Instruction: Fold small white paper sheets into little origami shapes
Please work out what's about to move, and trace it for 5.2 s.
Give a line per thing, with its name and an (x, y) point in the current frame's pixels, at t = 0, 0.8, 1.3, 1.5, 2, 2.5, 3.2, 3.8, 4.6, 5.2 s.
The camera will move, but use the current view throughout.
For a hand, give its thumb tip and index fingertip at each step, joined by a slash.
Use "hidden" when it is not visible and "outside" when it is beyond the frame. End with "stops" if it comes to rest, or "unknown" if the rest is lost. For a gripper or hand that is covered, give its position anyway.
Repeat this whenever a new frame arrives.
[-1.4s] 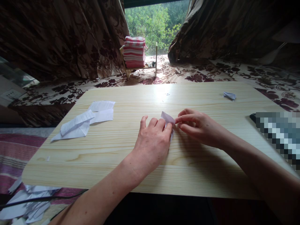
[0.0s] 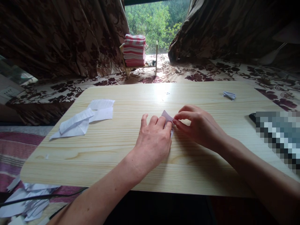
small white paper sheet: (168, 119) (169, 119) (170, 119) (170, 119) (170, 120) (170, 120) (170, 119) (173, 136) (176, 134) (177, 135)
left hand: (170, 132)/(171, 127) (171, 133)/(171, 127) (172, 132)/(170, 127) (172, 131)/(170, 128) (169, 133)/(172, 130) (170, 134)/(172, 130) (172, 132)/(171, 129) (169, 117)/(168, 122) (168, 118)/(169, 121) (170, 119)/(171, 122)
right hand: (175, 120)/(174, 123) (177, 124)/(175, 124) (186, 118)/(179, 119) (179, 121)/(179, 123) (183, 115)/(181, 121) (178, 120)/(177, 122) (176, 122)/(175, 124) (174, 123)/(177, 125) (177, 125)/(175, 129) (180, 130)/(174, 128)

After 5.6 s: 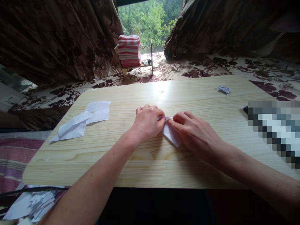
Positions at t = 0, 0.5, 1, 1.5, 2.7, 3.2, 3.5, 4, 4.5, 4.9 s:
small white paper sheet: (171, 133) (173, 133) (173, 133) (174, 134) (167, 133) (164, 131) (159, 130) stops
left hand: (164, 117)/(165, 122) (164, 118)/(164, 123) (165, 118)/(165, 122) (164, 122)/(164, 127) (153, 122)/(153, 124) (159, 129)/(159, 127) (154, 126)/(156, 125) (152, 129)/(154, 128) (151, 131)/(154, 131) (153, 131)/(155, 129)
right hand: (176, 129)/(171, 128) (179, 126)/(172, 119) (177, 126)/(170, 124) (180, 128)/(174, 130) (171, 123)/(170, 127) (164, 119)/(165, 121) (161, 118)/(164, 122) (161, 118)/(162, 121) (161, 119)/(157, 121) (161, 120)/(158, 124)

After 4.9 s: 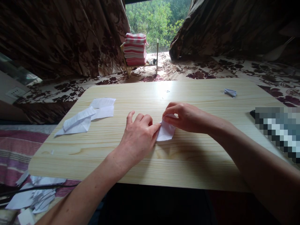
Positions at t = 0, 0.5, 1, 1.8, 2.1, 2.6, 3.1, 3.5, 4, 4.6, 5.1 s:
small white paper sheet: (165, 130) (166, 130) (168, 130) (168, 129) (168, 130) (168, 130) (168, 130) (168, 126) stops
left hand: (158, 130)/(160, 128) (160, 128)/(161, 126) (159, 129)/(163, 128) (159, 129)/(162, 129) (159, 129)/(162, 128) (160, 128)/(163, 127) (159, 129)/(163, 126) (160, 129)/(163, 127) (162, 119)/(160, 117) (164, 116)/(161, 120) (160, 116)/(160, 118)
right hand: (167, 118)/(164, 123) (165, 119)/(165, 123) (170, 117)/(165, 120) (168, 116)/(166, 120) (171, 118)/(165, 120) (172, 117)/(169, 120) (167, 117)/(166, 121) (171, 117)/(167, 113) stops

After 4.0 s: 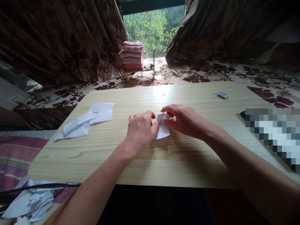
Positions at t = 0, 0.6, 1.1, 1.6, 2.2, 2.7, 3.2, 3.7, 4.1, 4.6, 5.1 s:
small white paper sheet: (163, 127) (163, 126) (162, 127) (162, 126) (162, 128) (161, 127) (163, 128) (160, 125) (158, 116) (160, 114) (163, 115)
left hand: (157, 122)/(156, 120) (159, 119)/(157, 123) (156, 119)/(156, 121) (156, 121)/(156, 124) (156, 120)/(155, 124) (152, 128)/(154, 126) (154, 131)/(156, 127) (157, 116)/(155, 108) (159, 113)/(158, 122) (165, 111)/(163, 121) (169, 113)/(166, 122)
right hand: (167, 120)/(161, 113) (166, 120)/(161, 116) (167, 120)/(161, 115) (164, 117)/(160, 118) (163, 117)/(163, 121) (165, 115)/(160, 117) (169, 113)/(164, 113) (167, 110)/(168, 115) (166, 101)/(166, 108) (166, 98)/(163, 101) (167, 98)/(165, 103)

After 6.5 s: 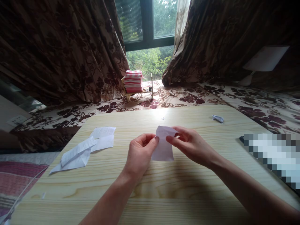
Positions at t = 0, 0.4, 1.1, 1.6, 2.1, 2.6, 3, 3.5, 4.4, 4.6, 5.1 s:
small white paper sheet: (164, 144) (164, 147) (164, 147) (164, 147) (168, 154) (171, 157) (167, 155) (170, 147) (164, 143) (160, 139) (160, 139)
left hand: (161, 138)/(160, 139) (159, 136)/(158, 137) (155, 136)/(155, 139) (156, 137)/(156, 141) (157, 147)/(159, 153) (162, 150)/(159, 155) (160, 145)/(161, 150) (165, 144)/(165, 148) (160, 139)/(161, 144) (156, 136)/(157, 140) (157, 136)/(158, 139)
right hand: (166, 137)/(164, 138) (166, 140)/(166, 147) (166, 140)/(171, 148) (167, 141)/(173, 149) (170, 148)/(177, 152) (170, 150)/(174, 151) (172, 135)/(173, 136) (171, 134)/(173, 139) (178, 125)/(174, 122) (176, 126)/(171, 125) (169, 134)/(168, 134)

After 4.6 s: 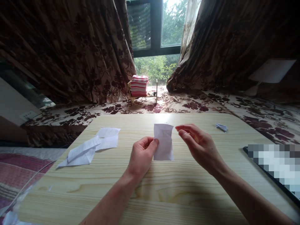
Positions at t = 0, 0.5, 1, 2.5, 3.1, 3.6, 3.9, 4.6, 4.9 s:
right hand: (179, 131)/(174, 130) (173, 138)/(171, 138) (174, 137)/(172, 140) (174, 137)/(172, 140) (174, 138)/(172, 140) (172, 138)/(171, 141) (172, 138)/(171, 144) (172, 140)/(173, 148) (171, 140)/(174, 147)

